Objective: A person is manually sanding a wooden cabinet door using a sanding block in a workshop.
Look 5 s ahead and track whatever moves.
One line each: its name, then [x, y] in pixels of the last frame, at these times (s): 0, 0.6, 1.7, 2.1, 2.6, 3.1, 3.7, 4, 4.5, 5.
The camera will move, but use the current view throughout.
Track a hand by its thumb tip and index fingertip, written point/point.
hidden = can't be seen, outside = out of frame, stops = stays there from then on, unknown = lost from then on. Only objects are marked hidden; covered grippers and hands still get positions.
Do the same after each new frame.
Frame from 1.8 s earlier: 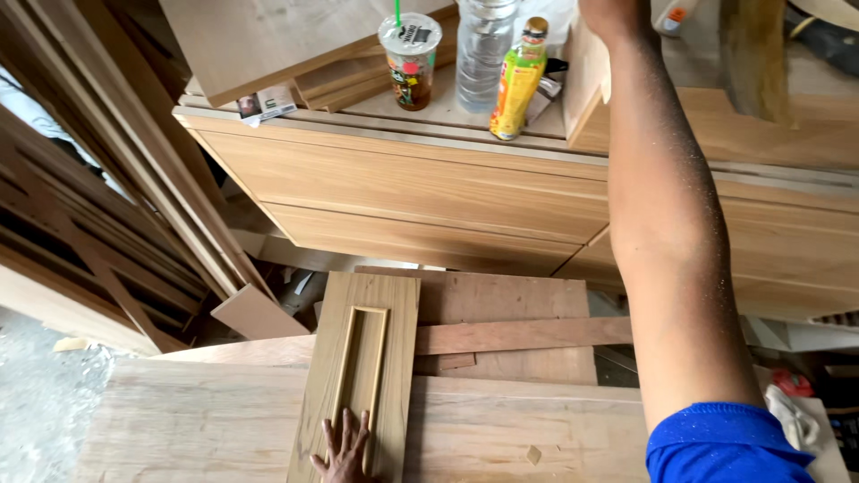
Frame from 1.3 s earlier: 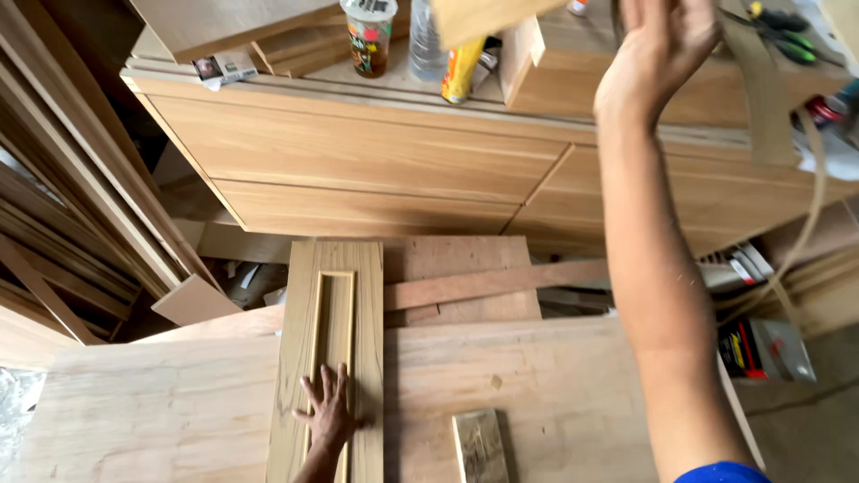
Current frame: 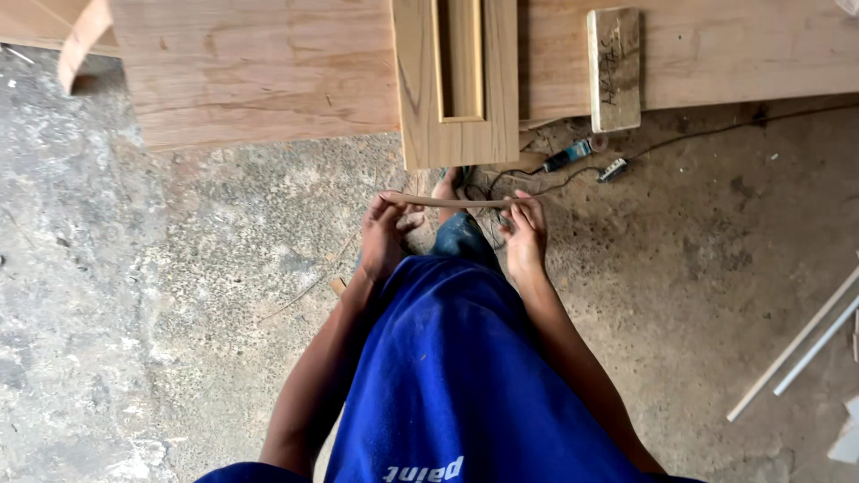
wooden sanding block: [615, 70] [615, 70] [615, 70] [615, 70] [615, 70] [615, 70] [615, 70] [608, 72] [613, 62] [533, 92]
thin wood veneer strip: [454, 203] [468, 180] [464, 175] [464, 176] [464, 174] stops
left hand: [407, 204]/[404, 195] [421, 183]/[402, 172] [428, 187]/[408, 172] [427, 187]/[405, 171] [428, 183]/[406, 168] [414, 179]/[407, 172] [431, 174]/[425, 166] [396, 197]/[388, 182] [480, 73]/[485, 77] [498, 39]/[492, 53]
right hand: [516, 205]/[523, 195] [515, 180]/[508, 172] [519, 174]/[512, 169] [519, 173]/[511, 169] [523, 168]/[512, 167] [532, 161]/[510, 163] [594, 135]/[601, 144] [592, 70]/[650, 53] [628, 46]/[634, 50] [538, 111]/[537, 124]

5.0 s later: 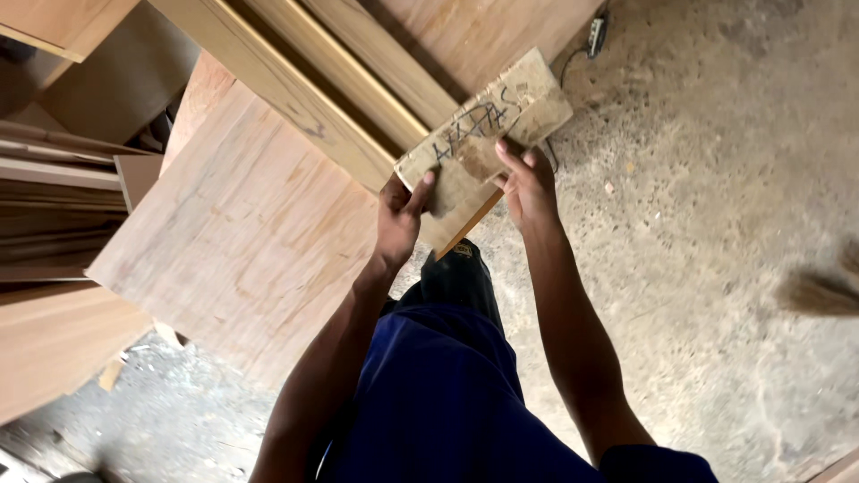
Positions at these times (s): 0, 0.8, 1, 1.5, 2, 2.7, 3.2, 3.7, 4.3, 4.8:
wooden cabinet door with recessed panel: [315, 70] [315, 70] [315, 70] [354, 79] [352, 78] [322, 67] stops
wooden sanding block: [483, 127] [474, 296] [521, 208] [503, 210] [519, 186] [483, 229] [467, 262] [427, 271] [436, 301] [495, 207]
thin wood veneer strip: [468, 224] [468, 224] [468, 224] [478, 205] [477, 202] [463, 202] [456, 199] stops
left hand: [431, 162]/[434, 167] [424, 234]/[429, 201] [414, 155]/[403, 115] [408, 152]/[407, 117] [398, 149]/[395, 116] [346, 107]/[278, 96] [349, 110]/[279, 103] [355, 108]/[283, 102] [357, 106]/[287, 99] [346, 108]/[281, 93]
right hand: [501, 144]/[507, 144] [467, 293]/[477, 286] [508, 207]/[536, 200] [487, 207]/[506, 209] [501, 191]/[519, 195] [486, 229]/[500, 223] [501, 211]/[509, 214] [456, 249]/[455, 244] [430, 303]/[435, 296] [499, 204]/[513, 210]

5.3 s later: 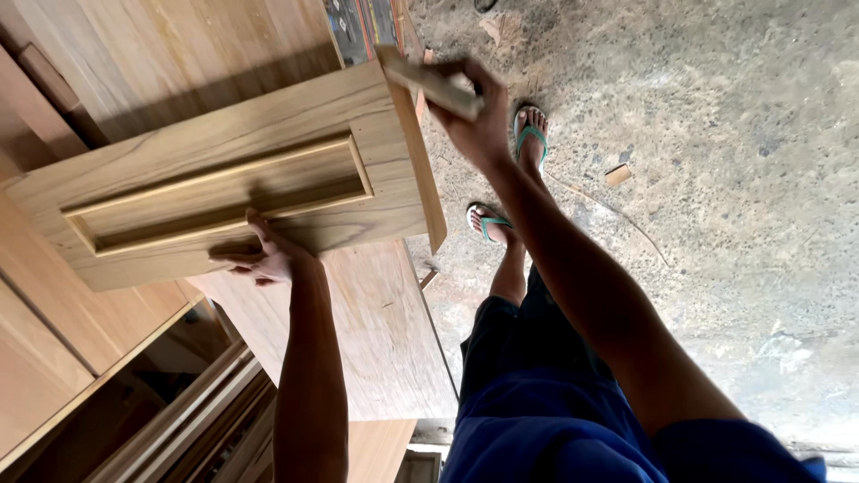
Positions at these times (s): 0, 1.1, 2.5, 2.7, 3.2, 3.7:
wooden sanding block: [432, 85] [460, 80] [473, 161] [450, 65] [452, 85] [479, 210]
thin wood veneer strip: [415, 150] [400, 149] [409, 146] [408, 147] [407, 149] [397, 124]
right hand: [425, 96]/[431, 72] [440, 102]/[463, 79] [446, 169]/[461, 138] [431, 100]/[444, 73] [423, 119]/[451, 89] [457, 229]/[474, 204]

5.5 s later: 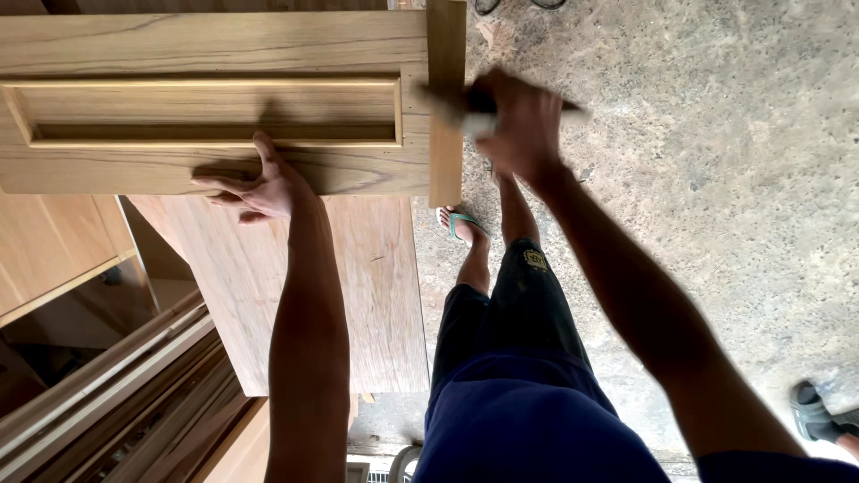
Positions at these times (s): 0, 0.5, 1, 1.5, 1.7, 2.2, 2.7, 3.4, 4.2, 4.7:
wooden sanding block: [490, 107] [509, 33] [507, 33] [507, 16] [496, 184] [498, 157] [497, 161] [463, 43] [462, 186] [456, 117]
thin wood veneer strip: [446, 97] [443, 104] [441, 110] [442, 107] [432, 111] [433, 102] [430, 104] [429, 116] [426, 111] [417, 117]
right hand: [480, 108]/[468, 96] [482, 40]/[492, 14] [477, 45]/[483, 17] [476, 41]/[467, 15] [487, 187]/[472, 175] [485, 162]/[475, 147] [492, 111]/[522, 99] outside [428, 136]/[483, 87] [431, 67]/[492, 31]

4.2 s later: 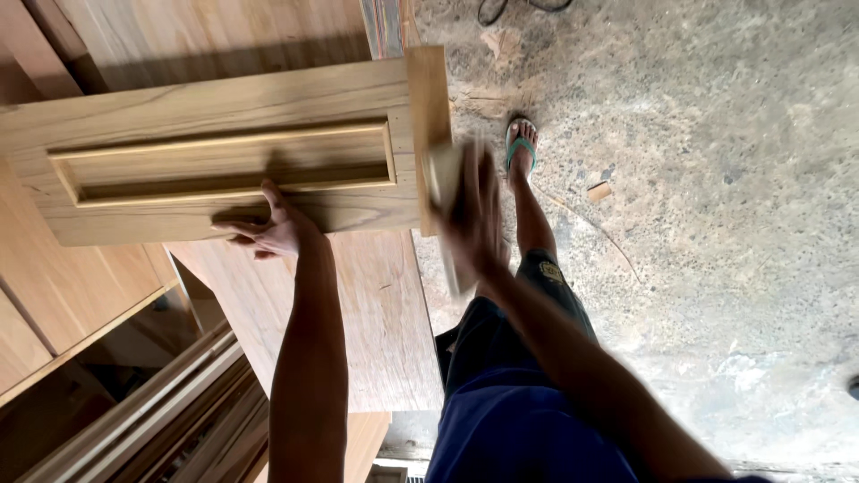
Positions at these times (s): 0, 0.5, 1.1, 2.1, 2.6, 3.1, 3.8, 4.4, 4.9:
wooden sanding block: [459, 215] [450, 145] [462, 220] [479, 299] [639, 301] [489, 111] [494, 167] [486, 164] [464, 100]
thin wood veneer strip: [428, 131] [420, 138] [428, 129] [432, 130] [431, 137] [469, 164] [460, 113] [459, 111] [458, 167]
left hand: [269, 178]/[219, 224] [270, 178]/[225, 225] [261, 177]/[216, 224] [269, 178]/[222, 224] [451, 192]/[413, 171] [495, 213]/[472, 203] [467, 219]/[456, 218] [463, 221]/[455, 220] [462, 225]/[460, 232]
right hand: [421, 169]/[474, 115] [420, 101]/[479, 58] [425, 187]/[469, 133] [445, 290]/[487, 226] [675, 278]/[619, 263] [511, 163]/[509, 71] [519, 171]/[457, 178] [514, 170]/[457, 172] [486, 129]/[474, 50]

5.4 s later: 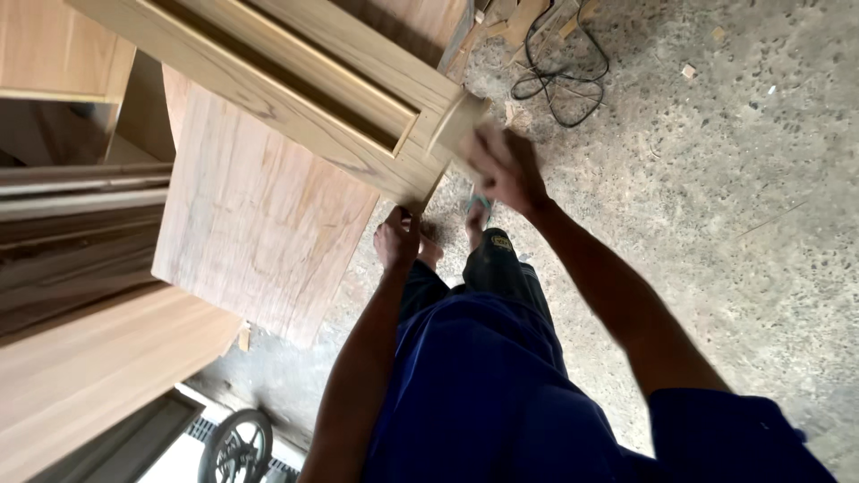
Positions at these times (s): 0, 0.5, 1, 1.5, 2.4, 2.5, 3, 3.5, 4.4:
wooden sanding block: [472, 141] [456, 206] [450, 197] [450, 180] [583, 179] [582, 184] [512, 159] [428, 207] [463, 186]
thin wood veneer strip: [438, 181] [418, 240] [399, 265] [367, 272] outside outside hidden hidden hidden
left hand: [416, 214]/[410, 215] [409, 253]/[406, 252] [369, 282]/[365, 284] [329, 274]/[326, 271] outside outside [339, 20]/outside [327, 88]/[295, 52] [281, 101]/[232, 92]
right hand: [467, 238]/[453, 168] [463, 210]/[440, 196] [450, 215]/[426, 203] [447, 222]/[429, 188] [560, 171]/[603, 162] [565, 182]/[607, 171] [499, 160]/[540, 137] [411, 204]/[459, 179] [455, 213]/[444, 178]

